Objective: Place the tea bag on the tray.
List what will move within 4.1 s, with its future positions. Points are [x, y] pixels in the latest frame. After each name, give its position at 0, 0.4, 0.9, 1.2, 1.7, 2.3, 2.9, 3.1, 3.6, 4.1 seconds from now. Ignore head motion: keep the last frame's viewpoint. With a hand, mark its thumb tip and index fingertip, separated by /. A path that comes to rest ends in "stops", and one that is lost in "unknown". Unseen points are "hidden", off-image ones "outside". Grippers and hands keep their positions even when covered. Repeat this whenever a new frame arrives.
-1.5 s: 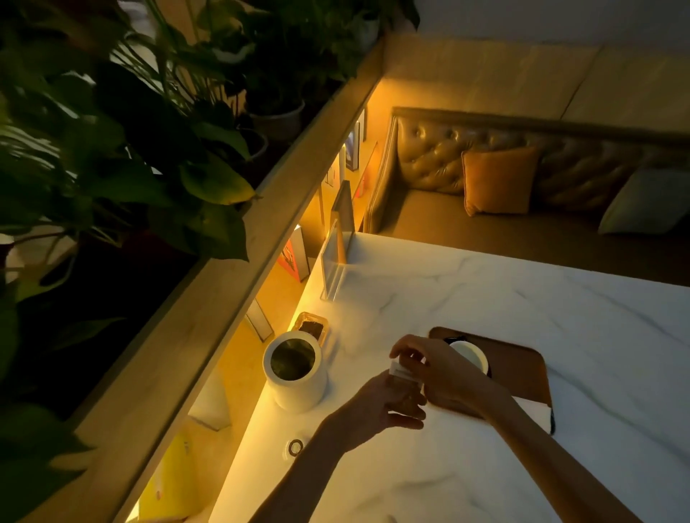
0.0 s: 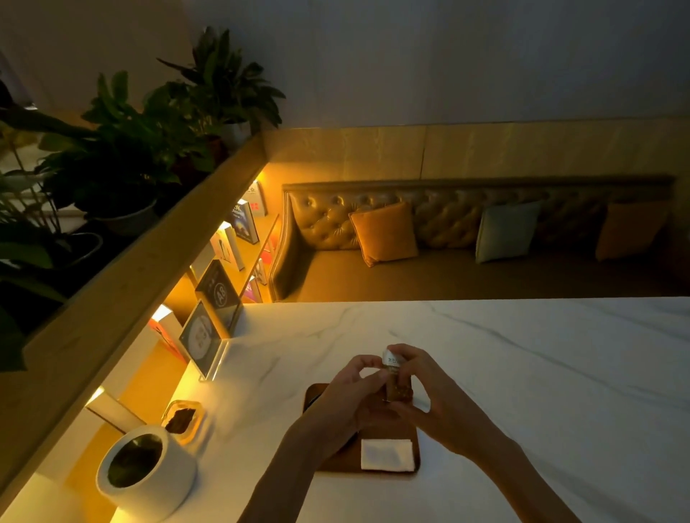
brown and white tea bag packet: [396, 377] [388, 375] [395, 388] [400, 399] [398, 399] [387, 403] stops
left hand: [388, 369]/[390, 362] [377, 374]/[378, 374] [386, 386]/[386, 386] [389, 396]/[388, 395] [385, 396]/[386, 385] [375, 398]/[377, 394] [380, 415]/[376, 406] [377, 417]/[381, 402] [375, 426]/[384, 405] [373, 422]/[383, 398]
right hand: [387, 403]/[386, 356] [378, 393]/[383, 357] [403, 386]/[408, 380] [411, 397]/[410, 387] [410, 394]/[407, 386] [402, 397]/[403, 397] [400, 408]/[403, 398] [395, 418]/[394, 406] [394, 414]/[394, 403] [397, 419]/[392, 404]

